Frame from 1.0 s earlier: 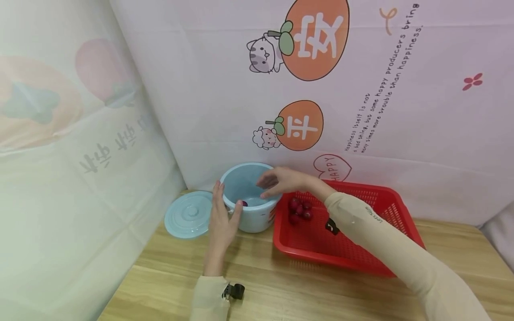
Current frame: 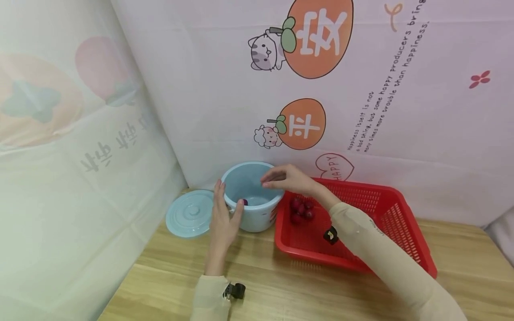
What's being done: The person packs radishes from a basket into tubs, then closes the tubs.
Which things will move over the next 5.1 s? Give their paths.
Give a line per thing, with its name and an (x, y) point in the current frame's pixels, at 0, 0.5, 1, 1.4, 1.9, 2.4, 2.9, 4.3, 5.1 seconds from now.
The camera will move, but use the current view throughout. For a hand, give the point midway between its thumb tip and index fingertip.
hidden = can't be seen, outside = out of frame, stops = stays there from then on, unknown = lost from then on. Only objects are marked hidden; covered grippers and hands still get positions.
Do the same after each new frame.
small red radish: (296, 203) (296, 203) (296, 203) (296, 203) (296, 203) (296, 203) (296, 203) (296, 200) (293, 184)
right hand: (268, 184) (272, 181) (271, 182) (274, 183) (298, 183) (304, 201) (303, 205) (300, 201) (298, 186)

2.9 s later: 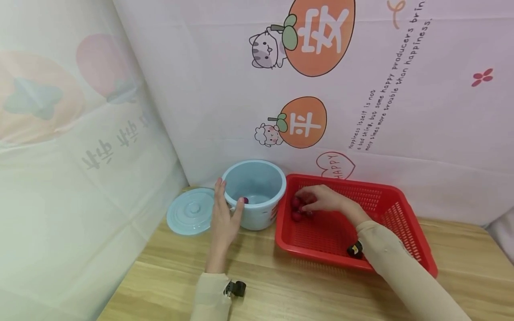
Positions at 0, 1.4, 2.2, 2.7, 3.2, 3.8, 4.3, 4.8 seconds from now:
small red radish: (296, 202) (297, 198) (294, 183) (291, 174) (274, 176) (265, 179) (261, 183) (261, 189)
right hand: (304, 204) (300, 200) (298, 185) (295, 176) (280, 176) (271, 180) (268, 184) (265, 190)

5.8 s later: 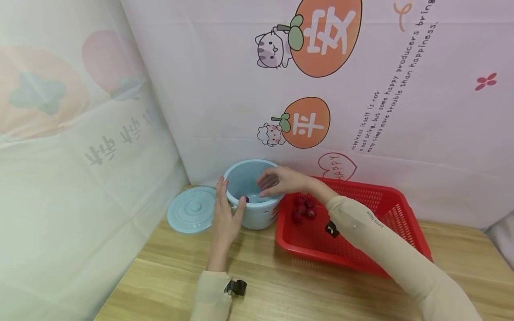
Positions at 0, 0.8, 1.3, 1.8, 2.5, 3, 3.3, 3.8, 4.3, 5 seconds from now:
right hand: (264, 191) (269, 185) (271, 184) (278, 184) (297, 185) (315, 194) (318, 196) (314, 207) (315, 214) (319, 217)

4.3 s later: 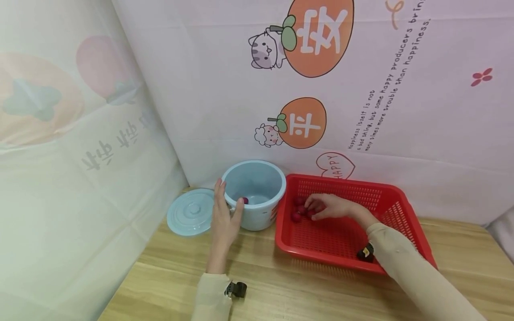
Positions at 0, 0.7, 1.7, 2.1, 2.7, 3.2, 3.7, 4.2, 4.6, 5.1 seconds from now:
small red radish: (310, 214) (313, 215) (310, 189) (308, 179) (293, 178) (280, 179) (270, 179) (267, 186) (259, 190) (260, 192)
right hand: (314, 214) (318, 217) (315, 191) (314, 181) (298, 180) (285, 180) (276, 180) (271, 189) (263, 193) (264, 195)

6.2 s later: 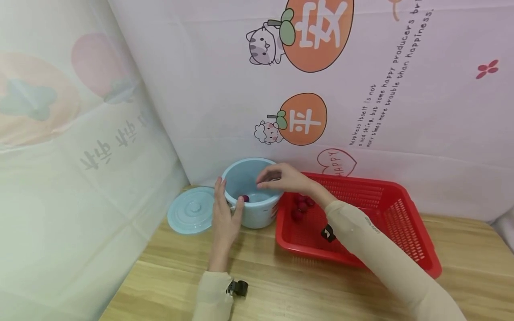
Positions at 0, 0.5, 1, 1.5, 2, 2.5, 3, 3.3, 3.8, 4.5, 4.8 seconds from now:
right hand: (263, 186) (268, 180) (270, 181) (289, 173) (307, 185) (306, 199) (306, 207) (306, 208) (309, 210) (308, 206) (304, 202)

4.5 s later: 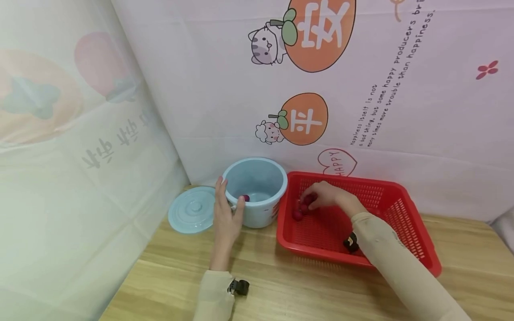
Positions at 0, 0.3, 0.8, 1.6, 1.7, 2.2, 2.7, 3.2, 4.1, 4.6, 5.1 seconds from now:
pair of red radishes: (309, 199) (306, 194) (301, 189) (289, 175) (283, 175) (269, 179) (262, 181) (259, 188) hidden hidden hidden
right hand: (309, 206) (305, 201) (300, 190) (291, 175) (286, 175) (272, 180) (263, 183) (259, 192) (259, 189) (262, 186) (265, 184)

